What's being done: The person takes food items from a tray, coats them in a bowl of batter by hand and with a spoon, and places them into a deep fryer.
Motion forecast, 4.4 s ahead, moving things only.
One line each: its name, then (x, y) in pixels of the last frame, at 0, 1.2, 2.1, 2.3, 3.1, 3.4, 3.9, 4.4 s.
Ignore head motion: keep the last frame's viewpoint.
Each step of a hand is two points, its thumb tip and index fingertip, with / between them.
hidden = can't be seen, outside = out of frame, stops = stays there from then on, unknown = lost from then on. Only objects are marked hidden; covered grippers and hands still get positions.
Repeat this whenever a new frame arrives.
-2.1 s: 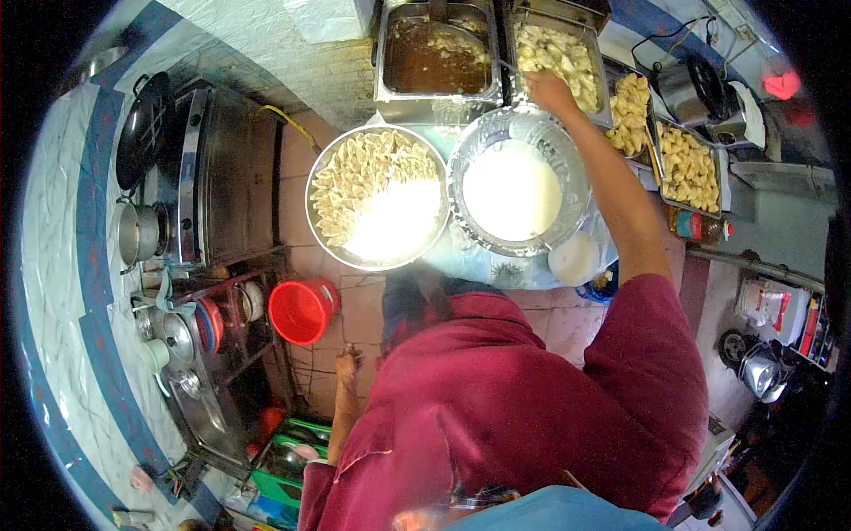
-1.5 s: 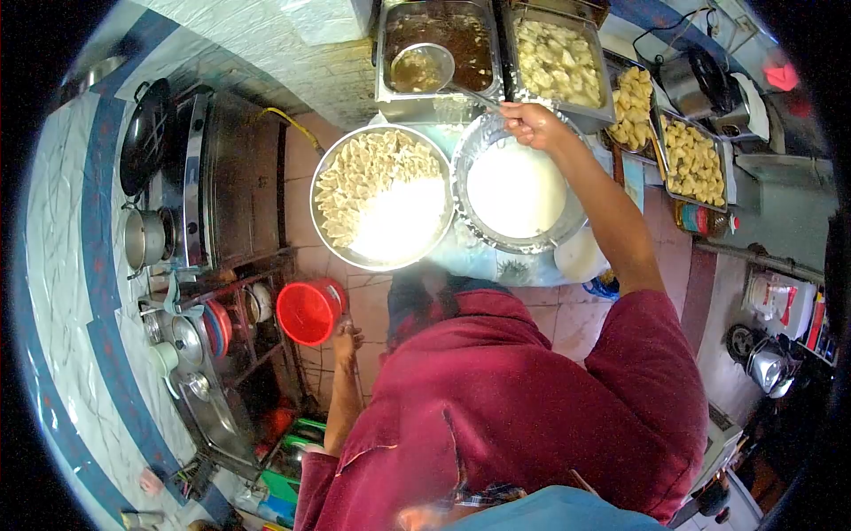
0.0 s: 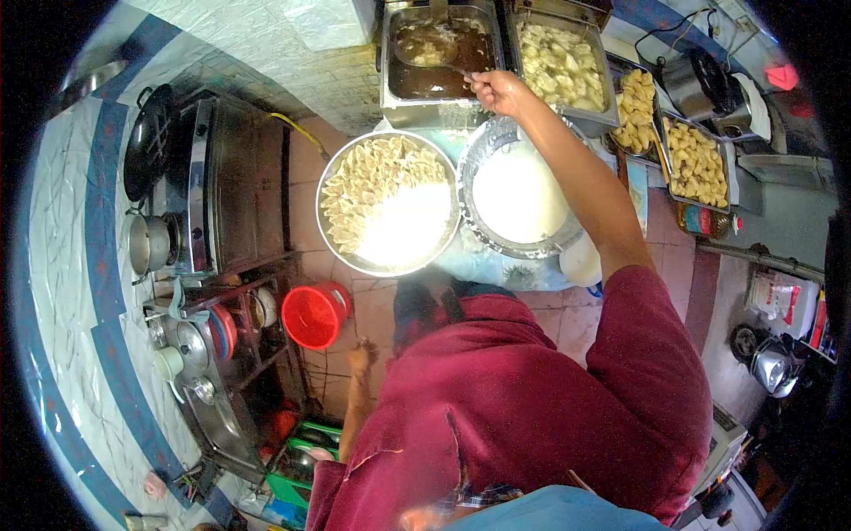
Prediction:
metal mesh skimmer: (428, 49) (446, 75) (434, 32) (464, 25) (434, 73) (432, 43) (465, 50) (435, 74)
right hand: (474, 75)/(468, 80) (518, 117)/(513, 119) (510, 70)/(504, 68) (546, 60)/(537, 50) (494, 102)/(491, 109) (493, 77)/(488, 79) (547, 76)/(544, 74) (497, 104)/(495, 109)

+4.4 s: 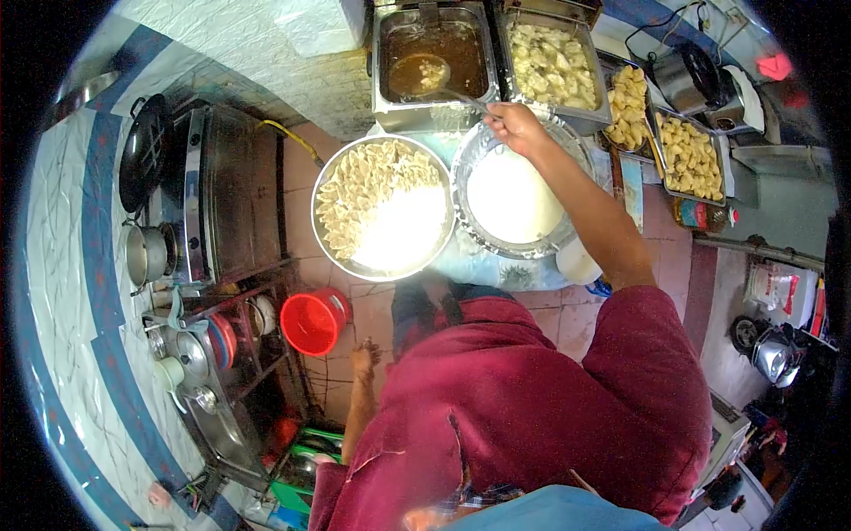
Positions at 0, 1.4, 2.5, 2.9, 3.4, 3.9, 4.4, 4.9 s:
metal mesh skimmer: (425, 77) (425, 78) (455, 68) (636, 51) (639, 82) (616, 81) stops
left hand: (368, 337)/(373, 341) (365, 336)/(369, 340) (364, 308)/(366, 310) (406, 322)/(409, 322) (445, 337)/(443, 340) (397, 298)/(398, 300) (381, 239)/(370, 234) (391, 215)/(379, 209)
right hand: (488, 105)/(487, 111) (505, 114)/(501, 114) (509, 126)/(505, 125) (654, 130)/(650, 124) (652, 117)/(645, 117) (654, 184)/(654, 180) (550, 250)/(559, 243) (548, 242)/(549, 241)

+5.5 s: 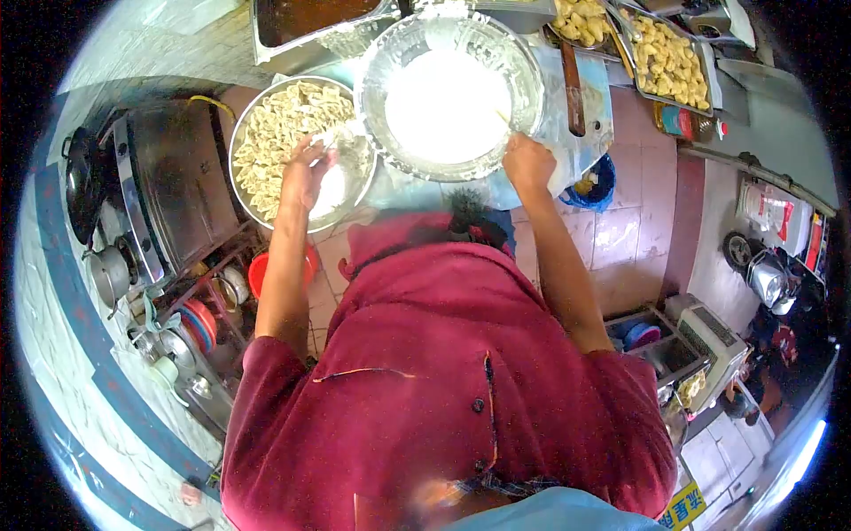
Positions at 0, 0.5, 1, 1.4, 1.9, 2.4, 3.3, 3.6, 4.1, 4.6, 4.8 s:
batter-coated spoon: (503, 121) (505, 129) (502, 134) (502, 126) (481, 133) (466, 144) (484, 127) (485, 125) (494, 134) (494, 130) (485, 132)
pale dumpling: (320, 147) (438, 127) (440, 134) (437, 137) (425, 120) (419, 121) (444, 132) (443, 132) (439, 132) stops
left hand: (315, 142)/(318, 136) (440, 129)/(432, 115) (440, 128)/(436, 127) (438, 122)/(441, 129) (419, 113)/(417, 108) (411, 111)/(413, 108) (433, 120)/(441, 126) (433, 119)/(440, 126) (428, 120)/(432, 128) stops
right hand: (513, 147)/(514, 150) (515, 147)/(515, 153) (511, 152)/(512, 156) (512, 152)/(512, 152) (492, 151)/(493, 155) (480, 158)/(478, 160) (496, 147)/(495, 147) (500, 145)/(497, 143) (509, 153)/(512, 159) (510, 151)/(512, 156) (504, 151)/(501, 151)

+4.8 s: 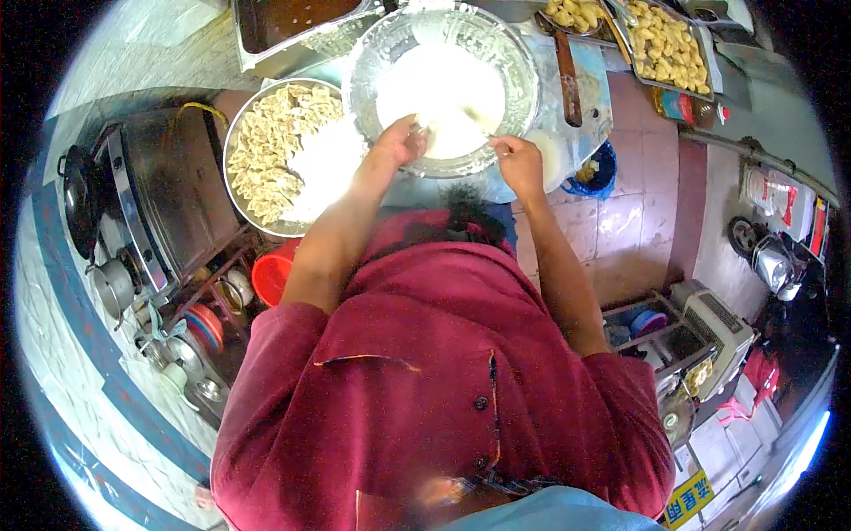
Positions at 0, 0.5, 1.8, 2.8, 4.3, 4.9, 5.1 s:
batter-coated spoon: (479, 126) (459, 141) (475, 133) (460, 129) (495, 115) (488, 125) (483, 126)
pale dumpling: hidden hidden hidden (304, 170) (434, 131) stops
left hand: (417, 113)/(424, 121) (426, 114)/(434, 122) (264, 117)/(253, 117) (307, 180)/(299, 169) (431, 119)/(431, 124) (427, 116)/(430, 120) (423, 115)/(427, 118)
right hand: (498, 144)/(495, 145) (476, 151)/(474, 149) (496, 151)/(501, 156) (474, 146)/(477, 146) (504, 143)/(503, 144) (501, 152)/(501, 157) (498, 151)/(496, 155)

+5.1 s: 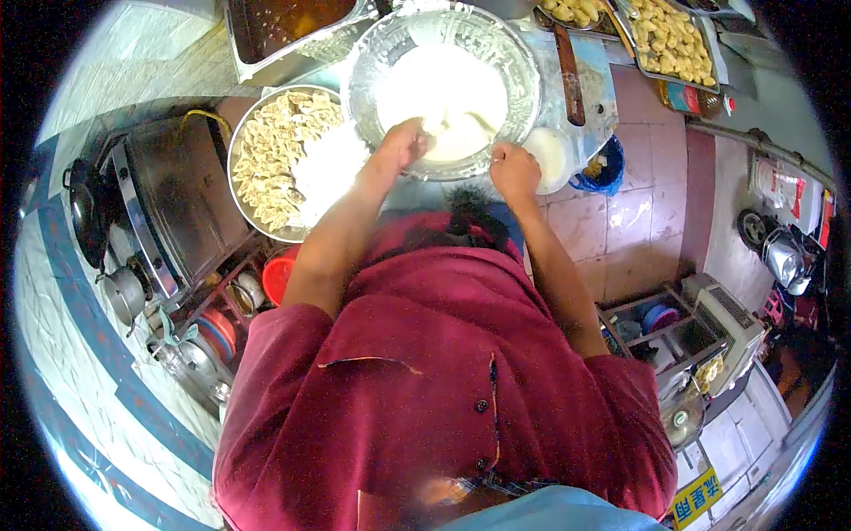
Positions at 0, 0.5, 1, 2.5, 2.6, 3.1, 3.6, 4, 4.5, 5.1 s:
batter-coated spoon: (484, 127) (463, 143) (484, 122) (468, 137) (468, 137) (468, 136) (469, 134) (487, 123) (469, 132) (496, 117)
pale dumpling: (432, 127) (441, 127) (378, 65) hidden hidden hidden hidden hidden hidden hidden
pale dumpling: hidden hidden hidden (291, 193) (295, 188) (313, 187) (318, 173) (395, 123) (442, 128) (439, 131)
left hand: (424, 118)/(428, 120) (427, 120)/(435, 116) (364, 74)/(371, 57) (302, 197)/(292, 195) (306, 195)/(297, 192) (323, 199)/(311, 186) (315, 176)/(318, 164) (392, 130)/(398, 114) (437, 135)/(431, 119) (437, 119)/(440, 127)
right hand: (500, 152)/(499, 156) (474, 156)/(473, 155) (497, 142)/(495, 150) (484, 157)/(482, 160) (484, 157)/(480, 160) (486, 157)/(481, 160) (484, 156)/(484, 161) (506, 147)/(507, 148) (489, 147)/(490, 150) (507, 144)/(505, 145)

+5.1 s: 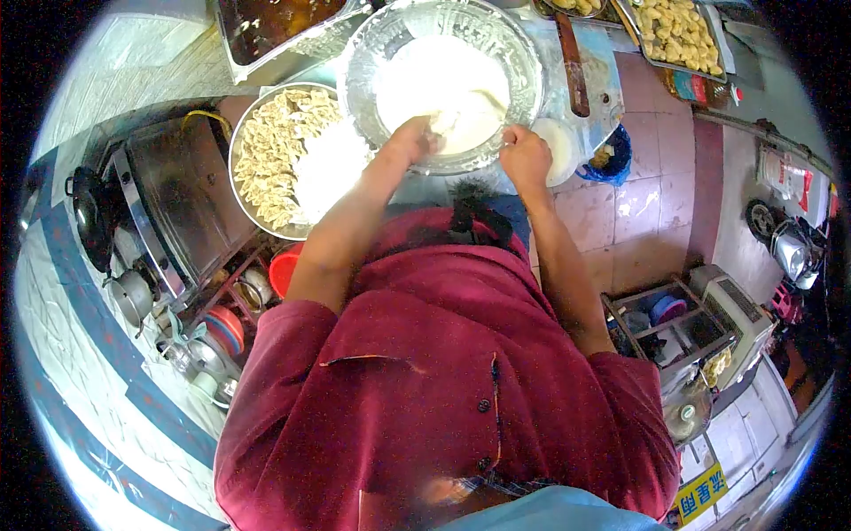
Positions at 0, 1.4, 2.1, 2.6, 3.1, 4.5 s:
batter-coated spoon: (497, 109) (477, 127) (498, 100) (499, 120) (468, 119) (473, 119)
pale dumpling: (440, 125) (433, 122) (357, 58) (264, 14) hidden hidden
left hand: (437, 112)/(441, 120) (422, 111)/(428, 118) (343, 56)/(356, 55) (262, 18)/(264, 13) (274, 190)/(257, 193) (373, 136)/(380, 128)
right hand: (509, 136)/(507, 138) (497, 141)/(494, 141) (512, 124)/(506, 122) (522, 146)/(512, 147) (493, 138)/(488, 142) (491, 142)/(490, 143)

